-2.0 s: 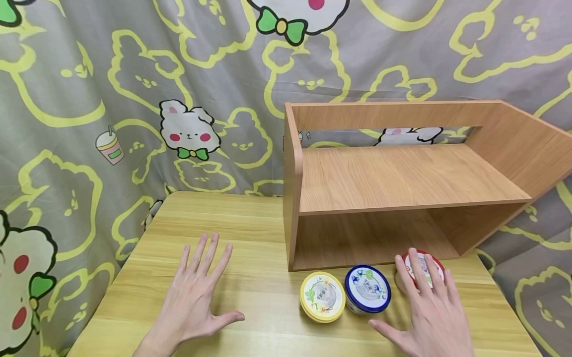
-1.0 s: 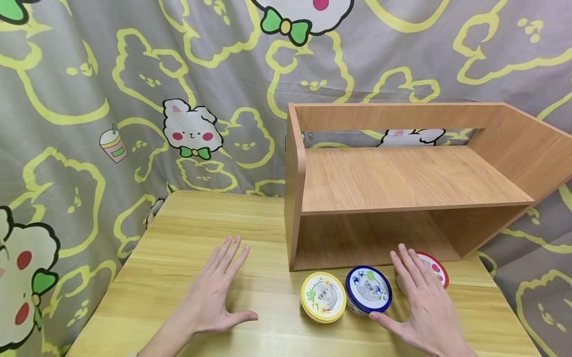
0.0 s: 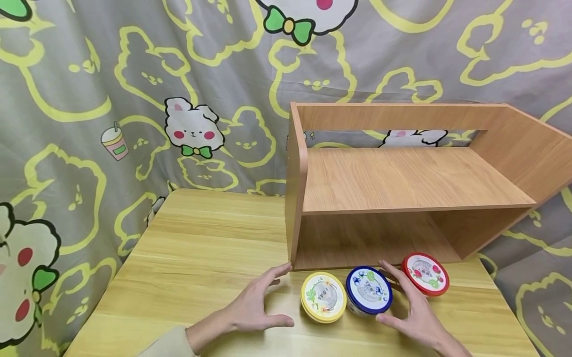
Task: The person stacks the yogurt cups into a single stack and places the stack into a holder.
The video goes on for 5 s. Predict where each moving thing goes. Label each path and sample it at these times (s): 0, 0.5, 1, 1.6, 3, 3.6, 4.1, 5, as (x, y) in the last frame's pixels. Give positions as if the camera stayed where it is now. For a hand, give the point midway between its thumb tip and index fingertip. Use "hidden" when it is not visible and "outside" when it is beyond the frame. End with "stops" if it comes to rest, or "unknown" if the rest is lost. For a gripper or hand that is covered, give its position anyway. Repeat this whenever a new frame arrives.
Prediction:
yogurt cup with blue lid: (368, 292) (368, 292) (368, 292) (368, 292) (369, 291) (372, 282) (372, 271) (360, 272)
left hand: (292, 294) (305, 295) (313, 297) (317, 299) stops
right hand: (381, 291) (380, 294) (378, 295) (376, 298) (377, 297) (380, 287) (381, 275) (370, 276)

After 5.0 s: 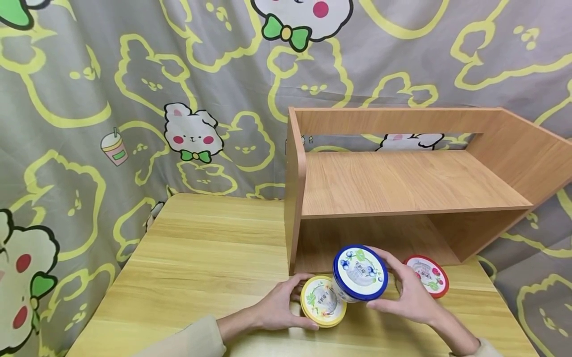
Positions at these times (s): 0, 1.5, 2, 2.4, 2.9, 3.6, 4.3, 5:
yogurt cup with blue lid: (359, 275) (338, 286) (337, 287) stops
right hand: (369, 278) (347, 289) (345, 289) (343, 290) (342, 291) (342, 291) (360, 292) (395, 285)

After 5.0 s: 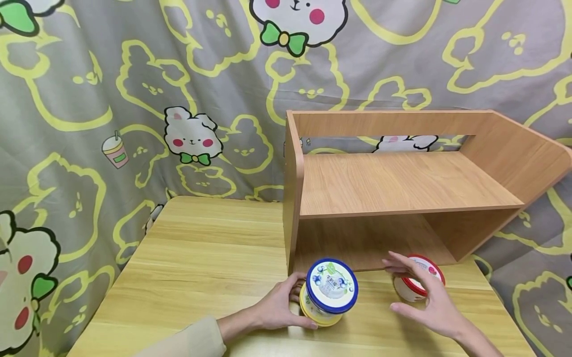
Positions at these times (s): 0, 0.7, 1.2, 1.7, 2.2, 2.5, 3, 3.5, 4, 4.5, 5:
right hand: (392, 283) (421, 271) (430, 268) (436, 269) (438, 272) (438, 273) (436, 277) (433, 282) stops

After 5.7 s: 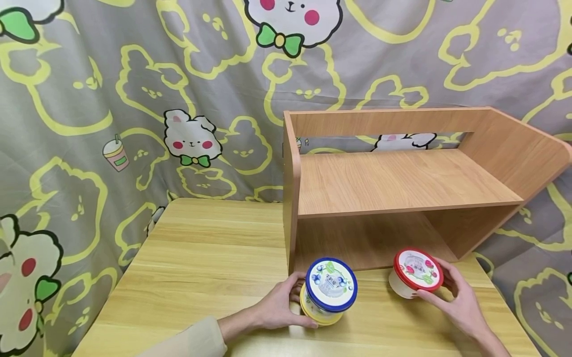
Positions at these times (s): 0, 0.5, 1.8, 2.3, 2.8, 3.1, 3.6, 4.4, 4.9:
yogurt cup with red lid: (416, 273) (408, 270) (388, 250) (372, 249) (357, 252) (353, 255) (349, 261) (343, 265) (344, 265)
right hand: (429, 277) (421, 274) (402, 251) (387, 247) (370, 250) (366, 254) (361, 260) (354, 263) (355, 263)

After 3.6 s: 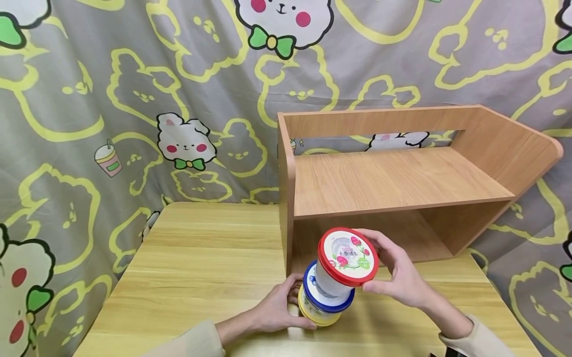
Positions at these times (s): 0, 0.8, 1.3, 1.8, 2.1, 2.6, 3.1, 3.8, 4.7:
right hand: (358, 259) (350, 263) (351, 263) (349, 263) (350, 263) (358, 264) (365, 282) (351, 301) (340, 304)

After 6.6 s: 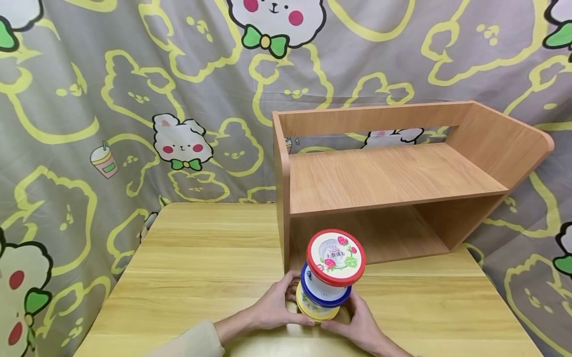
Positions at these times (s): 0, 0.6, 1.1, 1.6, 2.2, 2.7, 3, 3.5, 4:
yogurt cup with yellow lid: (316, 307) (316, 308) (316, 308) (317, 308) (317, 307) (316, 308) (316, 308) (318, 306) (329, 302)
yogurt cup with blue lid: (324, 293) (324, 293) (324, 293) (324, 293) (326, 292) (326, 293) (326, 293) (328, 291) (339, 286)
yogurt cup with red lid: (334, 262) (334, 262) (334, 262) (334, 262) (336, 261) (336, 261) (336, 261) (339, 259) (352, 255)
left hand: (313, 300) (312, 300) (294, 288) (276, 260) (277, 234) (283, 227) stops
right hand: (326, 304) (324, 305) (324, 306) (324, 306) (324, 306) (324, 305) (324, 306) (326, 304) (338, 302)

